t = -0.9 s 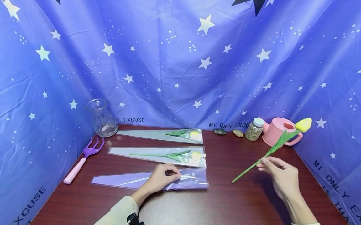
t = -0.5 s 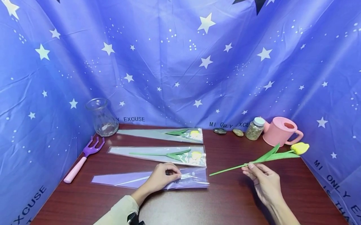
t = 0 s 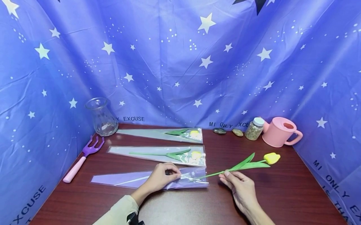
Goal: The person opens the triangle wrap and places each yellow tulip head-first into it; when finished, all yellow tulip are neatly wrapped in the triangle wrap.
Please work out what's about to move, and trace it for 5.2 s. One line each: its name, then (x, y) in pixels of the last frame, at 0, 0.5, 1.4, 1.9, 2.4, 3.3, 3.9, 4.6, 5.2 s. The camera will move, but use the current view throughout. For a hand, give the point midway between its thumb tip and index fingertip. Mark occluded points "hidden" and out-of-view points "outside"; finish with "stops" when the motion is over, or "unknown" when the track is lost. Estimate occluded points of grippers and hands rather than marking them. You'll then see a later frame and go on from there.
yellow tulip with green stem: (241, 167) (225, 171) (217, 177) (218, 176) (218, 176) (216, 177) (208, 178) (191, 178) (191, 179)
right hand: (229, 174) (212, 177) (224, 175) (248, 170) (242, 173) (239, 179) (229, 178) (210, 180) (218, 179)

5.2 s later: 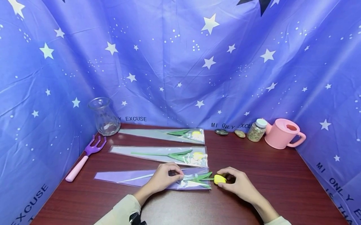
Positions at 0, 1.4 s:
yellow tulip with green stem: (193, 179) (177, 180)
right hand: (220, 181) (206, 181)

